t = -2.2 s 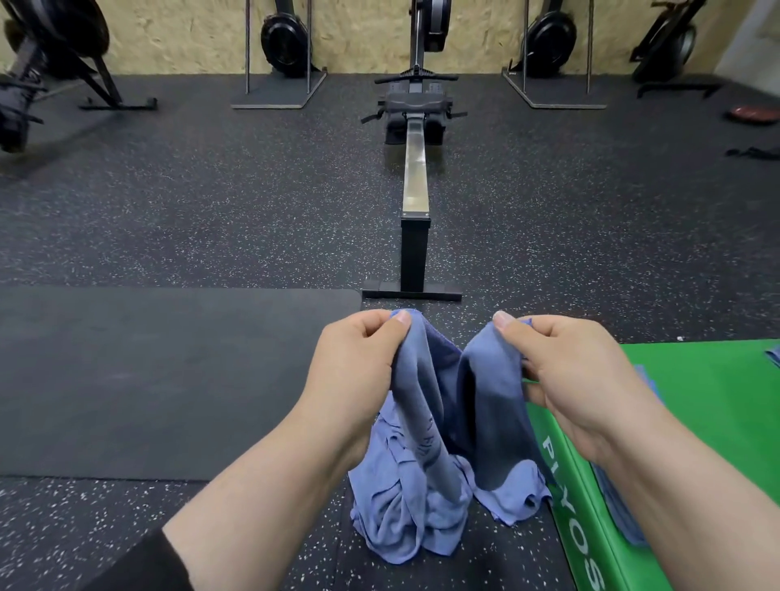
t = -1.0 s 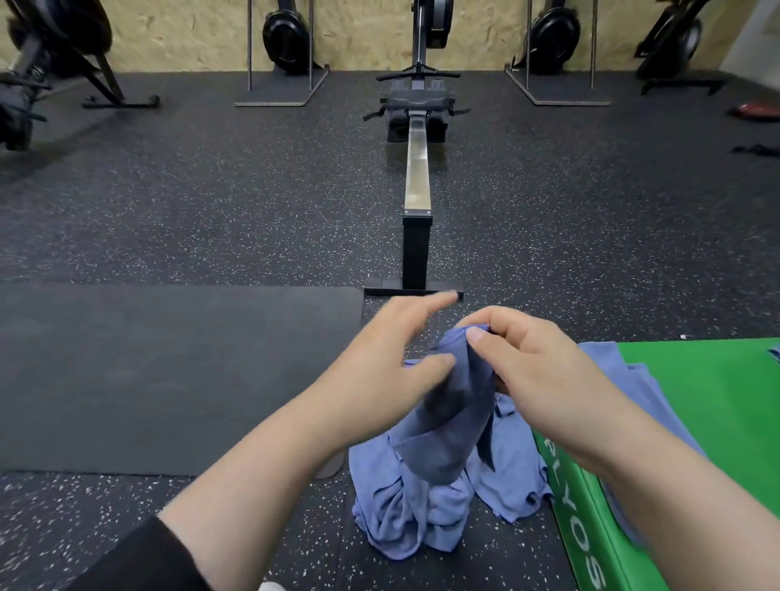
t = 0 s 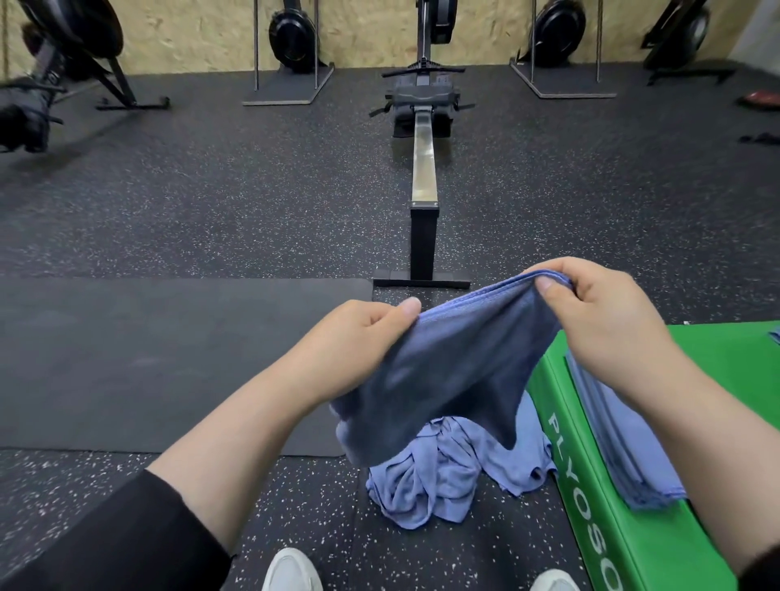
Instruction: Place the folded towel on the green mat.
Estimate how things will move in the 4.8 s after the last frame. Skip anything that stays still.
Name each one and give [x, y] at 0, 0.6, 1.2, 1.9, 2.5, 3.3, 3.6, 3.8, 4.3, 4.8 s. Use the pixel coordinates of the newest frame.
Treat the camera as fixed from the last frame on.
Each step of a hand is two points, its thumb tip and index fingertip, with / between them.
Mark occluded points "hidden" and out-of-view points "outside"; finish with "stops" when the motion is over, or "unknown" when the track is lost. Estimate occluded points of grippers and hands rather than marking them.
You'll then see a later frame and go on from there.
blue microfiber towel: [451, 366] [477, 361] [462, 391] [449, 359] [428, 358] [448, 425] [440, 388] [436, 357] [418, 390] [422, 368]
left hand: [419, 302]/[376, 342] [381, 355]/[372, 362] [299, 320]/[305, 321] [325, 294]/[333, 297] [344, 248]/[347, 268] [451, 379]/[444, 364] [371, 363]/[350, 370] [331, 338]/[321, 346] [298, 302]/[304, 314] [308, 315]/[301, 323]
right hand: [543, 279]/[523, 281] [571, 270]/[547, 274] [583, 296]/[561, 301] [573, 306]/[563, 310] [580, 334]/[570, 346] [474, 291]/[466, 310] [531, 291]/[553, 322] [548, 297]/[562, 332] [559, 324]/[536, 315] [559, 314]/[549, 323]

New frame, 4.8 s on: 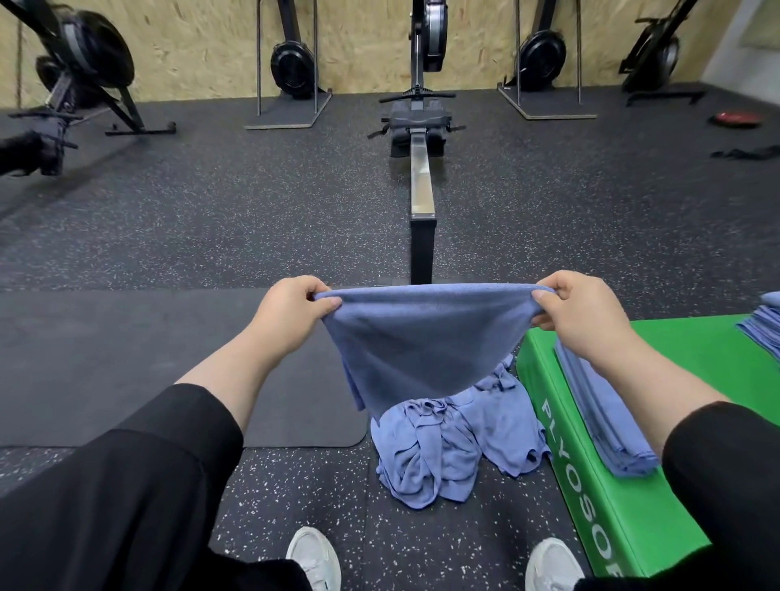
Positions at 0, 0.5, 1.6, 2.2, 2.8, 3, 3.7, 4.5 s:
blue microfiber towel: [429, 341] [440, 336] [461, 352] [456, 360] [455, 367] [449, 367] [447, 341] [451, 347]
left hand: [334, 300]/[328, 307] [335, 279]/[332, 295] [470, 289]/[473, 302] [438, 300]/[457, 293] [410, 326]/[396, 339] [407, 317]/[392, 321] [398, 277]/[395, 288] [432, 300]/[429, 292]
right hand: [539, 294]/[531, 301] [562, 276]/[556, 288] [473, 295]/[462, 312] [486, 298]/[473, 300] [501, 306]/[480, 309] [500, 306]/[482, 308] [512, 284]/[496, 291] [471, 283]/[476, 292]

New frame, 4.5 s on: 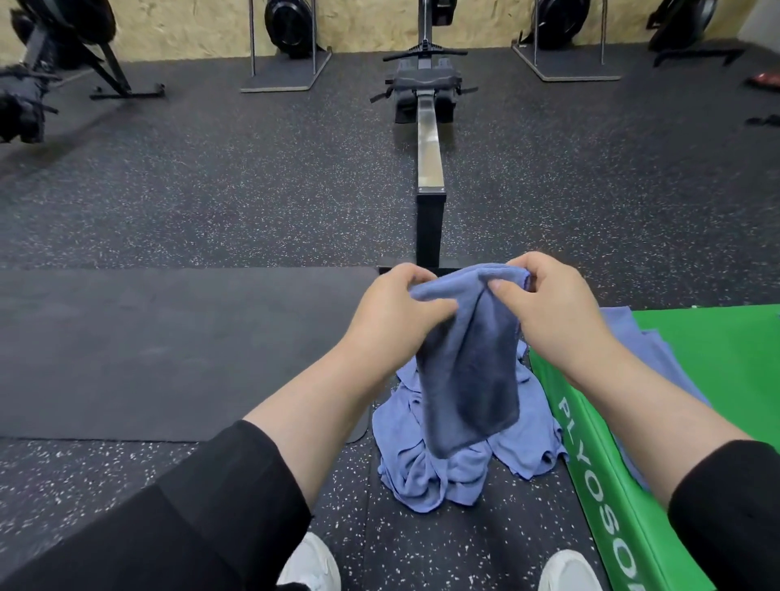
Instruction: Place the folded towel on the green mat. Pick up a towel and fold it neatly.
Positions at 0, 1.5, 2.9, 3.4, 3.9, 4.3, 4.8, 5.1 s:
blue microfiber towel: [469, 358] [459, 328] [440, 313] [448, 307] [719, 311] outside [712, 415] [712, 415]
left hand: [447, 300]/[443, 290] [458, 268]/[445, 276] [385, 221]/[383, 229] [383, 216]/[379, 227] [582, 225]/[591, 220] [701, 308]/[721, 306] [690, 324]/[684, 312] [723, 426]/[738, 433]
right hand: [495, 279]/[501, 289] [467, 288]/[466, 268] [471, 309]/[495, 337] [485, 346]/[492, 349] outside outside [765, 493]/outside [764, 473]/[751, 466]

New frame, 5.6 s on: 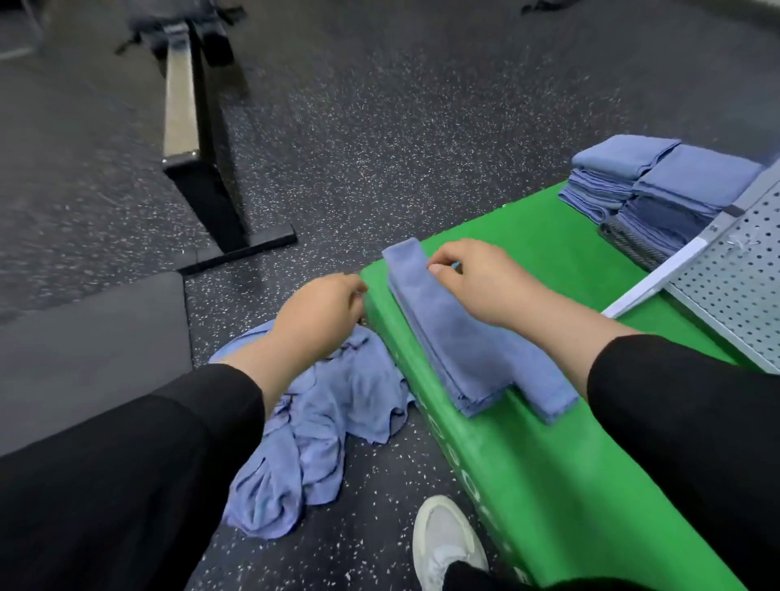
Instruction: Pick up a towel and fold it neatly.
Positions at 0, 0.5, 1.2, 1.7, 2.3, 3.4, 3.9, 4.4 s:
blue microfiber towel with lettering: [271, 475] [271, 475] [271, 475] [274, 466] [229, 433] [172, 424] [159, 381] [131, 479]
left hand: [356, 293]/[362, 288] [192, 411]/[191, 418] [232, 420]/[236, 420] [230, 419]/[234, 418] [151, 357]/[171, 358] [72, 382]/[40, 408] outside outside
right hand: [436, 268]/[432, 273] [291, 385]/[296, 375] [312, 402]/[305, 392] [298, 397]/[294, 399] [233, 308]/[224, 317] outside [73, 244]/[80, 270] outside

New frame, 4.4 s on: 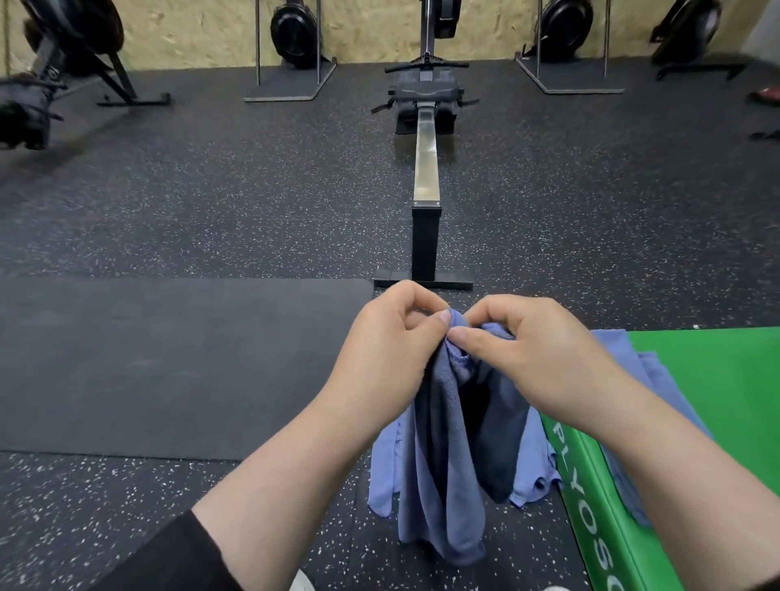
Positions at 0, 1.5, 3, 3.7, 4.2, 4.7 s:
blue microfiber towel with lettering: [457, 433] [492, 370] [480, 390] [427, 456] [469, 377] [444, 452]
left hand: [445, 312]/[449, 320] [457, 347]/[464, 345] [436, 340]/[423, 371] [461, 334]/[453, 356] [426, 345]/[416, 370] [459, 339]/[465, 352]
right hand: [448, 331]/[458, 345] [503, 269]/[493, 285] [514, 290]/[498, 304] [439, 364]/[443, 366] [521, 285]/[515, 300] [451, 360]/[436, 317]

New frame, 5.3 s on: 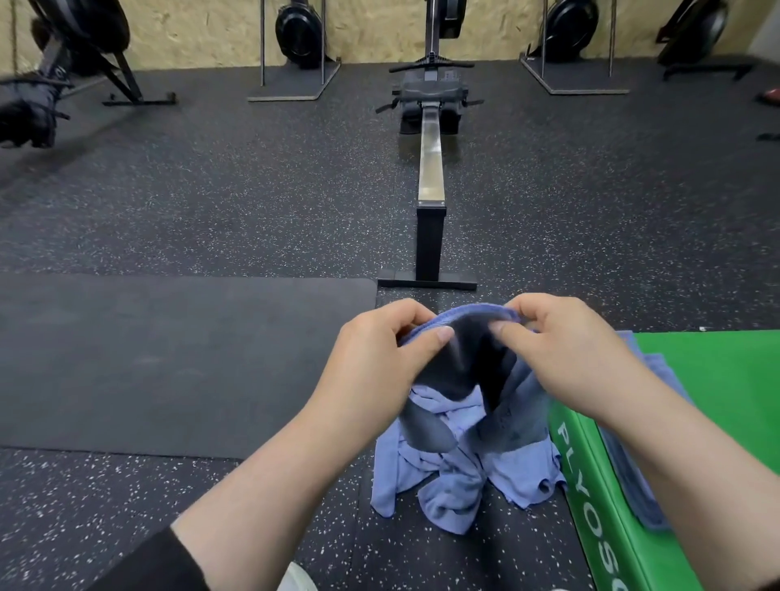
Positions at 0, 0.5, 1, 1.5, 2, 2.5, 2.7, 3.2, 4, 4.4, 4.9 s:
blue microfiber towel with lettering: [475, 372] [448, 445] [468, 362] [452, 422] [450, 389] [462, 386] [472, 379] [479, 419] [452, 382] [452, 397] [456, 376]
left hand: [443, 328]/[439, 342] [465, 341]/[452, 346] [430, 304]/[418, 329] [410, 303]/[396, 336] [437, 305]/[439, 332] [479, 336]/[478, 345] [472, 344]/[471, 368] [475, 373]/[443, 371] [360, 360]/[358, 368] [362, 372]/[363, 358] [297, 344]/[298, 350]
right hand: [492, 323]/[499, 336] [464, 334]/[459, 335] [501, 338]/[493, 306] [515, 327]/[509, 303] [483, 325]/[475, 334] [474, 317]/[458, 326] [486, 320]/[465, 318] [497, 324]/[480, 327] [561, 291]/[536, 290] [577, 295]/[549, 297] [610, 291]/[582, 297]

